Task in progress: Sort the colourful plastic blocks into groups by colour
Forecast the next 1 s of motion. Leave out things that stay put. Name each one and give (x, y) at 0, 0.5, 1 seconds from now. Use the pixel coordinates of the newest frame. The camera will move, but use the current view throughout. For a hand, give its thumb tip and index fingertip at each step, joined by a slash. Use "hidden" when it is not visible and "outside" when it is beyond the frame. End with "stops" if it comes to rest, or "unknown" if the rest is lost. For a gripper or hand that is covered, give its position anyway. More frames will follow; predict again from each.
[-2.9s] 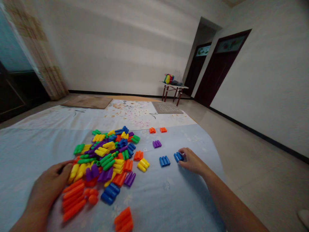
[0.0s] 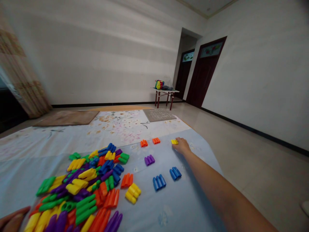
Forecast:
right hand: (173, 144)/(176, 139) (171, 139)/(173, 133) (136, 169)/(134, 164)

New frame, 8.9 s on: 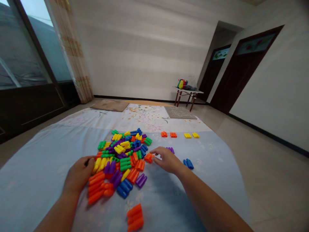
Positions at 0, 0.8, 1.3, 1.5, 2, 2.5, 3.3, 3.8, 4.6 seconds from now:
orange plastic block: (150, 158) (165, 139) (166, 141) stops
orange plastic block: (140, 165) (140, 165) (140, 165) (140, 165) (140, 166) (145, 163) (166, 139) stops
purple plastic block: (141, 180) (141, 180) (141, 180) (141, 180) (141, 180) (141, 180) (141, 180) (144, 175) (173, 149)
right hand: (154, 158)/(150, 153) (166, 143)/(162, 136) (167, 143)/(163, 138) (167, 143)/(163, 139) (140, 173)/(138, 164) (148, 168)/(143, 158) (162, 145)/(158, 139) (143, 186)/(140, 170) (176, 154)/(171, 145)

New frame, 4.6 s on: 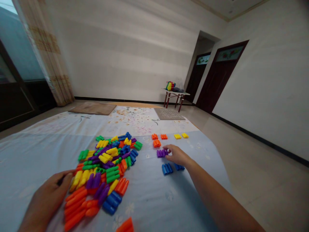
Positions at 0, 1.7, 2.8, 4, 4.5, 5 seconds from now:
purple plastic block: (165, 152) (164, 162) stops
blue plastic block: (167, 169) (167, 169) (169, 174) (169, 177) stops
orange plastic block: (126, 226) (126, 226) (126, 226) (126, 226) (133, 213) (139, 204)
right hand: (167, 157)/(162, 149) (168, 164)/(162, 158) (169, 179)/(165, 170) (144, 209)/(136, 198) (138, 216)/(132, 203) (145, 211)/(134, 194)

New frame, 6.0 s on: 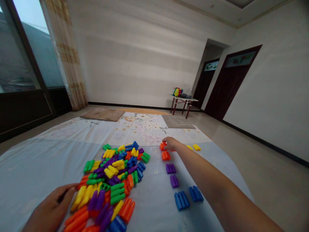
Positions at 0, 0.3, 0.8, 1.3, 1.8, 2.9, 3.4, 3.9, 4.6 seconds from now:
orange plastic block: (129, 182) (129, 182) (129, 182) (129, 182) (129, 182) (148, 204) (150, 200) (167, 143) hidden
right hand: (165, 150)/(162, 143) (165, 149)/(162, 140) (167, 163)/(169, 152) (167, 161)/(168, 151) (146, 187)/(144, 179) (146, 216)/(149, 201) (149, 213)/(148, 192) (171, 146)/(167, 138) (143, 164)/(137, 158)

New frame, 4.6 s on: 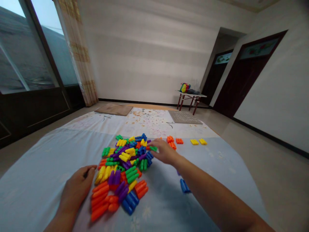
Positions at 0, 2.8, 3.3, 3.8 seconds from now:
green plastic block: (132, 175) (203, 156) stops
right hand: (152, 151)/(147, 147) (201, 158)/(200, 151) (202, 155)/(201, 147) (155, 173)/(151, 166)

